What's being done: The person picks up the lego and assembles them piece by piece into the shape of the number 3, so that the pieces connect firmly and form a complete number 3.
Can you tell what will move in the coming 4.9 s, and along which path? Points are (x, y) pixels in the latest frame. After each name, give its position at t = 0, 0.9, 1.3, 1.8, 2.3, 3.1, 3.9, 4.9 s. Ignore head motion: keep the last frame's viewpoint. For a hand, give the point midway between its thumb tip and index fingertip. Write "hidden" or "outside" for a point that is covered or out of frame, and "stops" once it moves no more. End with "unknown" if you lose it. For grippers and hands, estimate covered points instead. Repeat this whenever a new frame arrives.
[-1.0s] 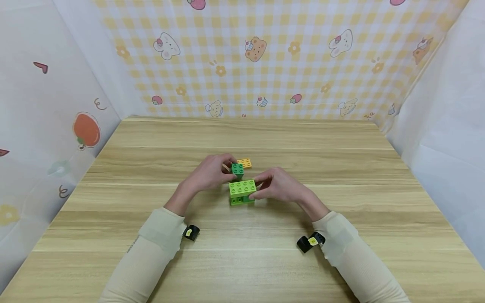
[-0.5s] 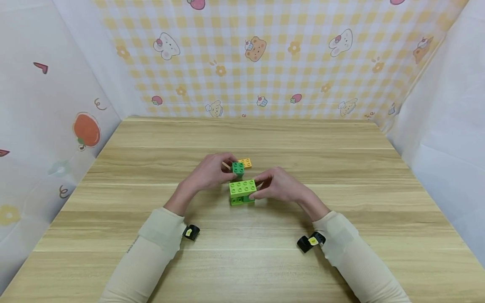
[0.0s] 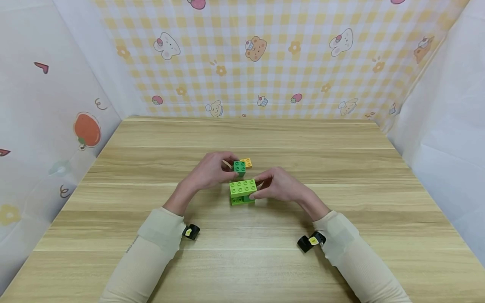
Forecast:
dark green square lego brick: (239, 168) (243, 165) (245, 165) (245, 166) (247, 167) (247, 168) (248, 170) (249, 173)

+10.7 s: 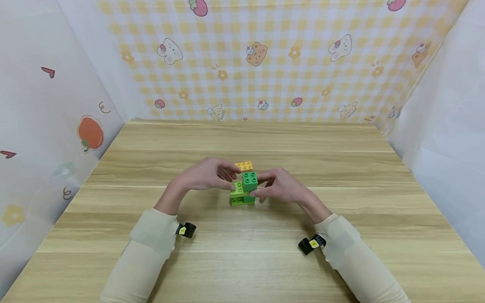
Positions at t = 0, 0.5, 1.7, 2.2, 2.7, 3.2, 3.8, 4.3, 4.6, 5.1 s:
left hand: (235, 181) (232, 174) (231, 166) (233, 167) (234, 168) (237, 168) stops

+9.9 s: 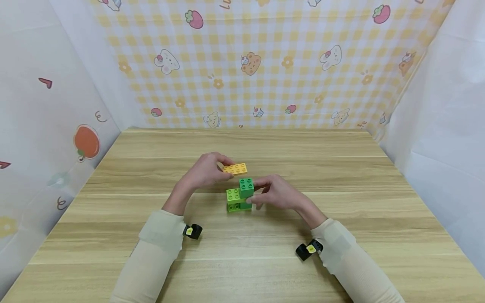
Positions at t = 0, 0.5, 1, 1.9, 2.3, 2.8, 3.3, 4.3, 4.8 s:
flat yellow lego plate: (236, 169) (236, 170) (237, 169) (237, 169) (238, 170) (239, 171) (240, 174) (240, 180) (240, 182)
left hand: (231, 173) (232, 173) (232, 172) (232, 173) (232, 173) (234, 175) (234, 177) (235, 184) (234, 187)

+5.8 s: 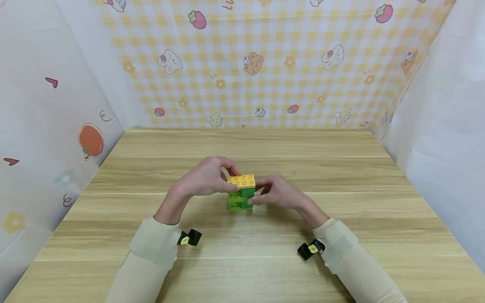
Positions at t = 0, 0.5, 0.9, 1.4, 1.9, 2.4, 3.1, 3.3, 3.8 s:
right hand: (243, 198) (243, 187) stops

